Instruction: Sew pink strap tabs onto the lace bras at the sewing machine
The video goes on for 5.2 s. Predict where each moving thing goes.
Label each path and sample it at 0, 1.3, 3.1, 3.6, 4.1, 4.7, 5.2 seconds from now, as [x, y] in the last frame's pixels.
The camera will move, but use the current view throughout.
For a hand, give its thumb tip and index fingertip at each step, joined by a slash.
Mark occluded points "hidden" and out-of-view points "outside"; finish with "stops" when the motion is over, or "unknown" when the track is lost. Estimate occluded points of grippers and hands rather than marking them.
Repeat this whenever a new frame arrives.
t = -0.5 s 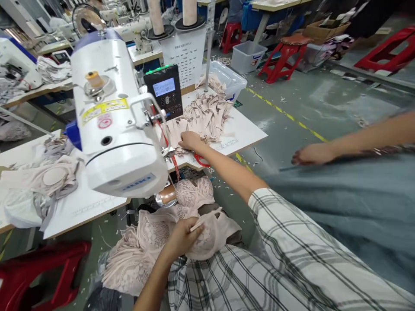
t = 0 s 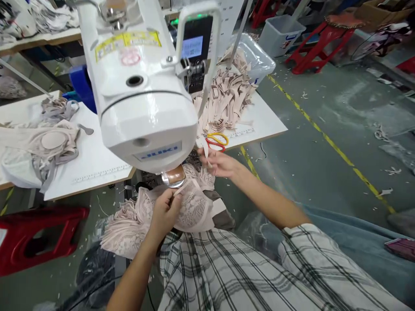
pale pink lace bra: [193, 207] [195, 213] [185, 199] [189, 197] [190, 196] [195, 188] [193, 188]
pink strap tab: [206, 149] [202, 177] hidden hidden hidden hidden hidden
left hand: [181, 193]/[183, 199] [185, 197]/[183, 211] [174, 183]/[179, 176] [175, 179]/[179, 174] [175, 179]/[179, 174] [176, 182]/[178, 177] [173, 184]/[175, 179]
right hand: [201, 159]/[201, 158] [198, 180]/[195, 182] unknown

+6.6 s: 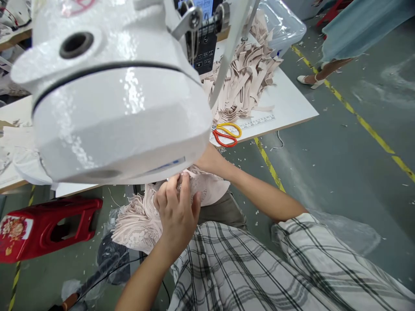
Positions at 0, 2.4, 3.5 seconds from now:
pale pink lace bra: [202, 187] [191, 190] [222, 212]
left hand: [197, 193]/[187, 174] [160, 179]/[170, 176] [197, 196]/[210, 197]
right hand: [181, 153]/[181, 154] [192, 172]/[196, 169] [216, 211]/[208, 207]

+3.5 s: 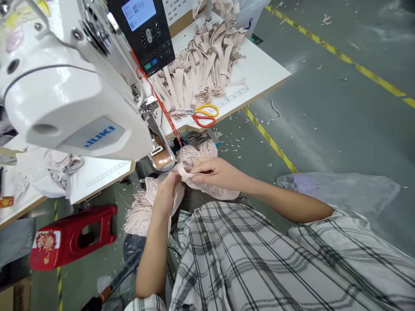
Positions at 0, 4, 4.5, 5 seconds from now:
pale pink lace bra: [198, 180] [174, 189] [173, 185] [172, 181]
left hand: [173, 171]/[188, 172] [166, 192]/[176, 197] [176, 178]/[178, 174] [180, 179]/[181, 173]
right hand: [191, 180]/[186, 179] [195, 180]/[195, 176] [183, 178]/[180, 178] [184, 177]/[183, 176]

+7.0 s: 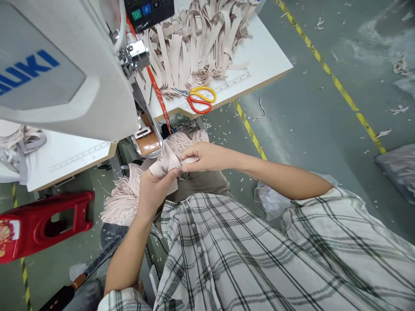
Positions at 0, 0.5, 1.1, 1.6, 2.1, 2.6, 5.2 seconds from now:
pale pink lace bra: [167, 164] [170, 168] [135, 175] [137, 157] [137, 157] [134, 158] [149, 150]
pink strap tab: [188, 161] [187, 161] [161, 146] [152, 137] hidden hidden hidden
left hand: [179, 169]/[178, 170] [177, 162]/[177, 166] [130, 214]/[104, 168] [156, 173]/[151, 154] [158, 171]/[149, 148] [155, 169]/[148, 147] [161, 163]/[122, 145]
right hand: [183, 169]/[183, 168] [180, 166]/[180, 167] [156, 157]/[153, 160] [153, 142]/[159, 145] [151, 138]/[149, 141] [158, 141]/[148, 145] [150, 116]/[151, 106]

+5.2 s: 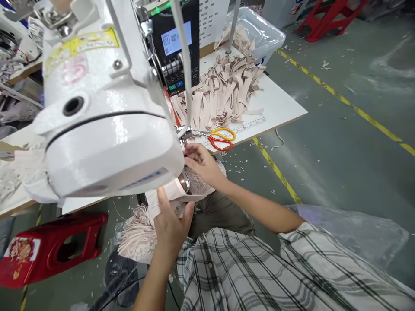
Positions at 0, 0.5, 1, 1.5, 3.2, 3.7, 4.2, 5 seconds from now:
pale pink lace bra: [180, 190] [219, 201] [214, 185] [205, 195] hidden hidden [202, 205] [188, 211]
red and yellow scissors: [217, 137] [217, 137] [217, 137] [217, 137] [216, 129] [232, 141] [239, 212] [216, 213]
left hand: [189, 202]/[158, 186] [215, 229]/[210, 209] unknown
right hand: [183, 161]/[182, 151] [215, 197]/[218, 203] [203, 202]/[208, 206] [202, 205]/[198, 195] [223, 133]/[221, 133] [237, 146]/[239, 139] [244, 222]/[236, 201] [221, 222]/[212, 209]

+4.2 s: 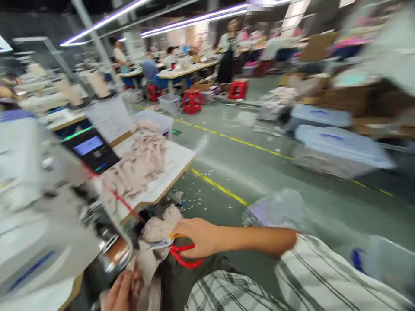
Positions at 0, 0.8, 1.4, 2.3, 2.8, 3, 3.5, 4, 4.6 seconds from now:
pale pink lace bra: [148, 263] [134, 281] [129, 290] [130, 288] [147, 233] [152, 245] [147, 261] [118, 272] [116, 271]
red and yellow scissors: [178, 249] [163, 266] [165, 271] [175, 233] [152, 185] stops
left hand: [136, 259]/[136, 263] [133, 277]/[138, 283] [128, 282]/[134, 292] [124, 281]/[129, 293] unknown
right hand: [181, 256]/[171, 240] [169, 271]/[159, 262] [172, 282]/[160, 266] [175, 236]/[169, 229] [150, 267]/[145, 267] [153, 250]/[156, 250] [143, 254]/[148, 262] [120, 243]/[119, 238] [112, 233]/[112, 233]

